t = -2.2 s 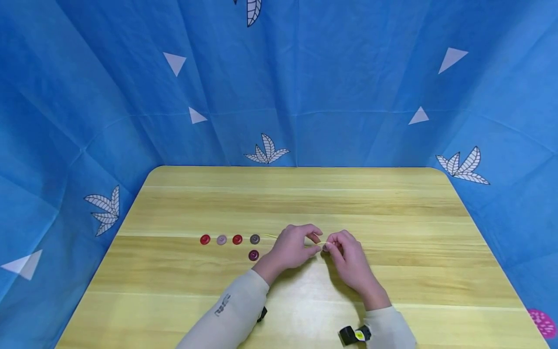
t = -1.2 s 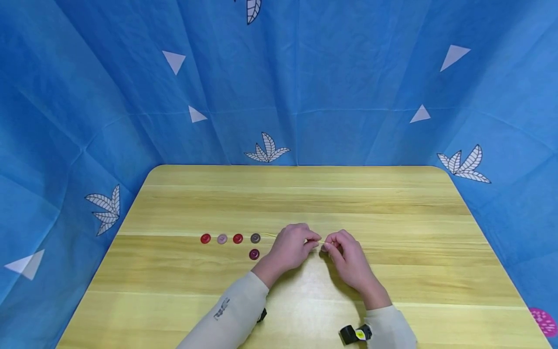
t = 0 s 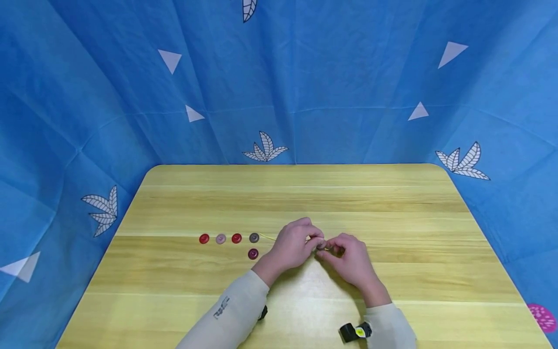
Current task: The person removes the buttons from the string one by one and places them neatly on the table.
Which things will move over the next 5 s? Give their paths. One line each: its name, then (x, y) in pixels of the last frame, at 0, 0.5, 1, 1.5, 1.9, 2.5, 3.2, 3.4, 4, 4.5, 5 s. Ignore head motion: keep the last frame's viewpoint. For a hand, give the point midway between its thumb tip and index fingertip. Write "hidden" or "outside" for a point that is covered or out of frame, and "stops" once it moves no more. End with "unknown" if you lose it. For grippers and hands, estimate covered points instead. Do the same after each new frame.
pale pink button: (320, 246) (320, 243) (321, 241) (320, 242) (319, 241) (316, 242) (308, 239) (304, 238) (293, 234) (283, 231) (271, 229)
thin yellow string: (309, 238) (308, 237) (311, 238) (308, 236) (308, 238) (306, 238) (299, 236) (297, 235) (293, 234) (290, 232) (285, 231)
left hand: (324, 240) (315, 235) (310, 235) (314, 233) (322, 241) (322, 245) (312, 242) (308, 241) (298, 236) (288, 233) (276, 230)

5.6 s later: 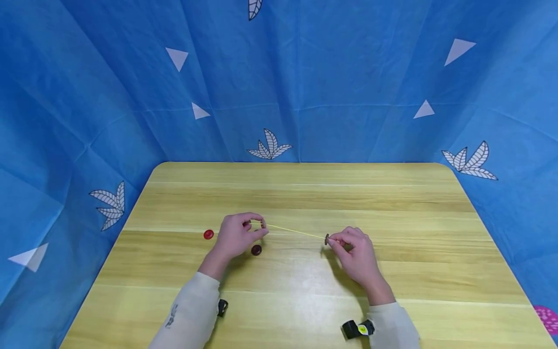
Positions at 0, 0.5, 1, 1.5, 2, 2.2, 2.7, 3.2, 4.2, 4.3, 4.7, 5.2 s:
pale pink button: (264, 225) (253, 226) (245, 225) (238, 227) (230, 230) (231, 235) (235, 247) (238, 249) (240, 250) hidden hidden hidden
thin yellow string: (286, 230) (285, 230) (282, 231) (282, 232) (287, 235) (293, 242) (293, 242) (293, 242) (294, 241) (294, 242) (293, 242) (298, 242)
left hand: (269, 228) (258, 228) (251, 226) (244, 229) (236, 231) (238, 238) (240, 251) (243, 251) (246, 249) (250, 244) (265, 227) (295, 223)

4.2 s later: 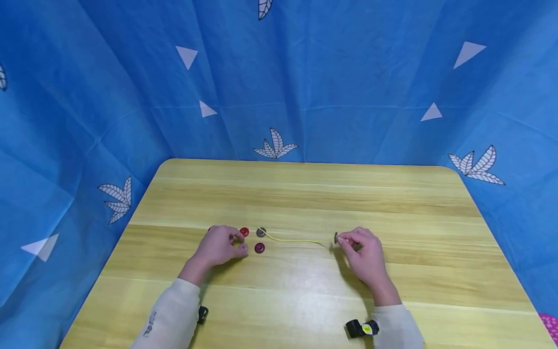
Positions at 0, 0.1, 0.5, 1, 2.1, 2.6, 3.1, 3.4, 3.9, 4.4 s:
thin yellow string: (297, 240) (298, 241) (297, 242) (302, 241) (315, 233) (318, 234) (319, 238) stops
left hand: (250, 246) (254, 242) (269, 225) (299, 223) (329, 235) (332, 238) stops

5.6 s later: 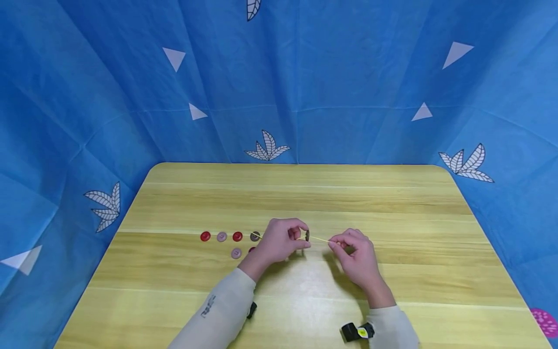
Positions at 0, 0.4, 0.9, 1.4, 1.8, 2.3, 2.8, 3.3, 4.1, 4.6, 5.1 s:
dark brown button: (307, 236) (302, 234) (295, 232) (285, 230) (276, 228) (264, 226) (254, 224) (244, 223) (227, 226) (217, 235) (217, 248)
thin yellow string: (303, 235) (299, 233) (299, 233) (293, 232) (291, 232) (288, 232) (286, 231) (285, 232) (280, 234) (284, 246) (284, 246)
left hand: (311, 237) (306, 235) (299, 233) (289, 230) (280, 229) (269, 226) (258, 224) (249, 223) (232, 226) (222, 236) (222, 249)

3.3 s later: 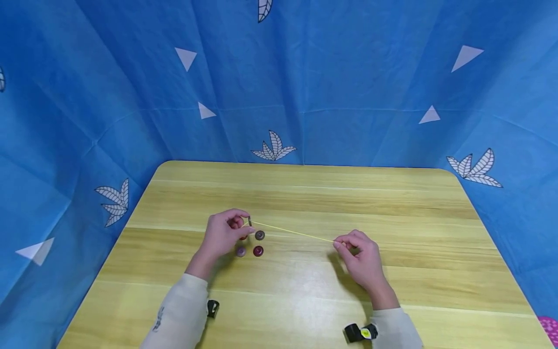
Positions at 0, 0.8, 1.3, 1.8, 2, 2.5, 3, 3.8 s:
dark brown button: (249, 221) (233, 224) (223, 233) (223, 246) (222, 249) stops
thin yellow string: (290, 232) (285, 233) (289, 245) (289, 245) (289, 245) (288, 245) (289, 245) (315, 246)
left hand: (254, 222) (237, 225) (228, 234) (228, 247) (228, 250) (230, 251) (229, 251) (235, 228)
right hand: (336, 243) (336, 243) (336, 243) (337, 243) (337, 243) (337, 243) (338, 243) (367, 245)

